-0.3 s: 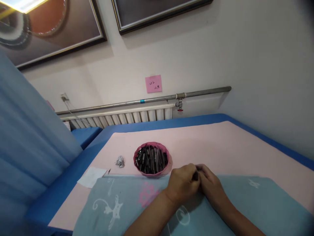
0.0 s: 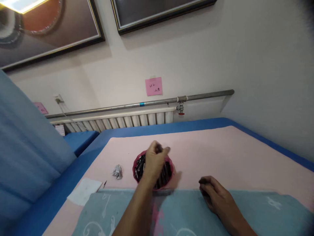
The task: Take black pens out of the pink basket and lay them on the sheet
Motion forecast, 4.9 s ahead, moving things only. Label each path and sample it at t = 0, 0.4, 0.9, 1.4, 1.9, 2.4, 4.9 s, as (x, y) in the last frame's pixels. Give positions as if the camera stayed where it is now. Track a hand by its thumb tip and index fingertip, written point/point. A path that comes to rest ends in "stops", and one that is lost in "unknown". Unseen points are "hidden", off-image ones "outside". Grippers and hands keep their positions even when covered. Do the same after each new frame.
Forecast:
pink basket: (154, 170) (154, 170) (154, 172) (160, 170) (156, 169) (152, 167) (145, 166)
left hand: (168, 147)/(161, 151) (130, 149)/(126, 153) (140, 151)/(139, 156) (146, 147)/(146, 152) (144, 150)/(144, 153) (139, 151)/(139, 155) (135, 143)/(135, 154)
right hand: (200, 182)/(199, 182) (190, 170)/(188, 172) (168, 156)/(166, 160) (174, 152)/(171, 156) (171, 154)/(169, 158) (168, 154)/(166, 156) unknown

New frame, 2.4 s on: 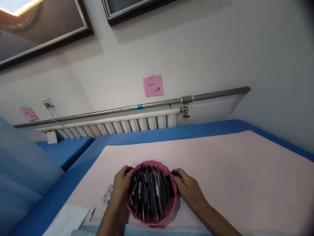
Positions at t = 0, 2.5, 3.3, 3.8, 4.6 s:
pink basket: (152, 193) (141, 200) (148, 201) (158, 202) (159, 202)
left hand: (135, 168)/(135, 172) (129, 162)/(129, 176) (129, 169)/(129, 177) (140, 172)/(139, 176) (146, 178)/(146, 181)

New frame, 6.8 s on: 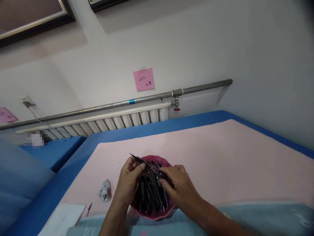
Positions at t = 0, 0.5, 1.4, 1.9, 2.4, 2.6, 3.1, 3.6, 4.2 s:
black pen: (149, 167) (158, 172) (140, 165) (142, 163) (141, 161) (144, 161) (149, 166) stops
left hand: (145, 163)/(142, 160) (157, 175)/(157, 168) (136, 159)/(136, 158) (144, 162)/(141, 158) (144, 161)/(142, 158) (148, 163)/(144, 158) (155, 168)/(151, 163) (155, 168)/(151, 164) (156, 168)/(155, 164)
right hand: (162, 178)/(157, 173) (165, 179)/(161, 175) (174, 170)/(169, 169) (173, 176)/(166, 172) (172, 174)/(166, 171) (171, 178)/(164, 173) (169, 179)/(165, 178) stops

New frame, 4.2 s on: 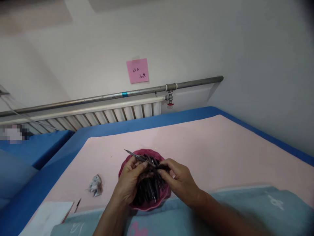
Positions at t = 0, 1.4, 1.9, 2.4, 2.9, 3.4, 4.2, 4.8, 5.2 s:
black pen: (143, 160) (142, 160) (142, 159) (142, 159) (142, 160) (149, 163) (155, 155) stops
left hand: (148, 161)/(147, 157) (148, 161)/(147, 156) (148, 161)/(147, 157) (148, 161)/(148, 157) (149, 163)/(149, 157) (156, 169)/(155, 164) (121, 164)/(123, 165) (126, 175)/(127, 180) (127, 177)/(127, 177)
right hand: (161, 169)/(158, 168) (159, 171)/(156, 168) (159, 171)/(157, 169) (160, 171)/(157, 170) (159, 172)/(156, 173) (158, 175)/(154, 170) (160, 166)/(157, 164) stops

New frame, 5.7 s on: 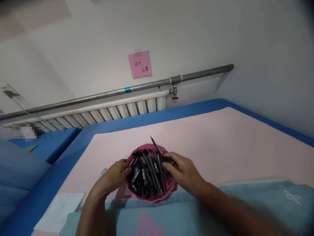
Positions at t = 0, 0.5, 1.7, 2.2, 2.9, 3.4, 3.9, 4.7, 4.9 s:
black pen: (159, 151) (159, 152) (148, 160) (148, 160) (151, 161) (153, 162) (155, 165) (155, 154) (154, 154)
left hand: (131, 169)/(134, 176) (129, 174)/(133, 176) (133, 151)/(131, 148) (134, 151)/(131, 148) (141, 155)/(139, 155) (146, 158)/(144, 157) (149, 160)/(147, 159) (134, 160)/(133, 163) (135, 167)/(135, 168)
right hand: (165, 162)/(161, 160) (165, 163)/(161, 161) (162, 170)/(157, 168) (162, 170)/(157, 168) (162, 170)/(158, 169) (163, 169)/(159, 168) (162, 169)/(158, 169) (162, 163)/(159, 161) (161, 163)/(158, 161)

